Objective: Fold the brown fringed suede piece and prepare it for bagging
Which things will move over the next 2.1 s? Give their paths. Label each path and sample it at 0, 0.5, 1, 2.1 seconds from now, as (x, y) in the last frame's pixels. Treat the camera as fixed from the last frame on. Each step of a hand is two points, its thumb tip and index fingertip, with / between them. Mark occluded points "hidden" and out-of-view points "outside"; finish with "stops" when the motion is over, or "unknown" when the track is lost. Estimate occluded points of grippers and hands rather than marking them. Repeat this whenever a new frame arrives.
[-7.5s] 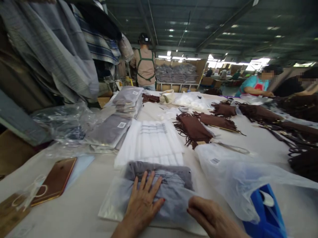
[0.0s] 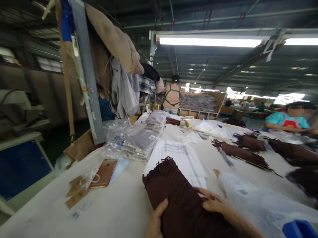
brown fringed suede piece: (180, 204) (170, 230) (168, 237) (173, 211)
left hand: (169, 196)/(174, 197) outside/(168, 223) outside (135, 192)/(139, 180)
right hand: (202, 206)/(188, 191) (188, 227)/(181, 231) (198, 237)/(195, 221) (211, 204)/(222, 209)

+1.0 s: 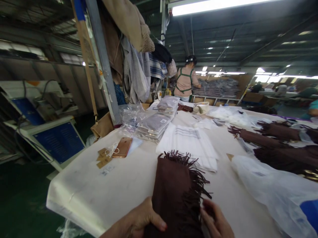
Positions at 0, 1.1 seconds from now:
brown fringed suede piece: (176, 197) (182, 174)
left hand: (166, 234)/(177, 207) (148, 156)/(152, 149)
right hand: (205, 202)/(203, 191) (220, 173)/(232, 179)

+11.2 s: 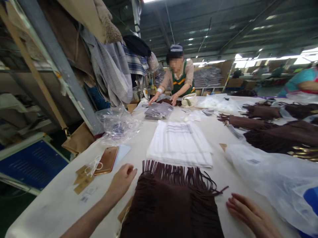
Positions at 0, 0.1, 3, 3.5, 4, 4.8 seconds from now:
small clear plastic bag: hidden hidden hidden outside (200, 225) (180, 191)
right hand: (229, 199)/(226, 195) (225, 193)/(223, 198) (308, 170)/(313, 181) outside (224, 232)/(218, 216) (194, 183)/(188, 175)

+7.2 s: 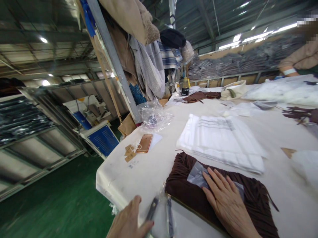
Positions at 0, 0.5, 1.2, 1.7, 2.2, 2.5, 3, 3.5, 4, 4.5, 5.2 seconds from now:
dark strap in a plastic sleeve: (151, 213) (199, 185) hidden hidden hidden hidden hidden hidden hidden hidden hidden
left hand: (148, 219)/(143, 202) (184, 168)/(187, 185) unknown
right hand: (204, 189)/(202, 174) (203, 188)/(211, 169) (245, 172)/(237, 165) unknown

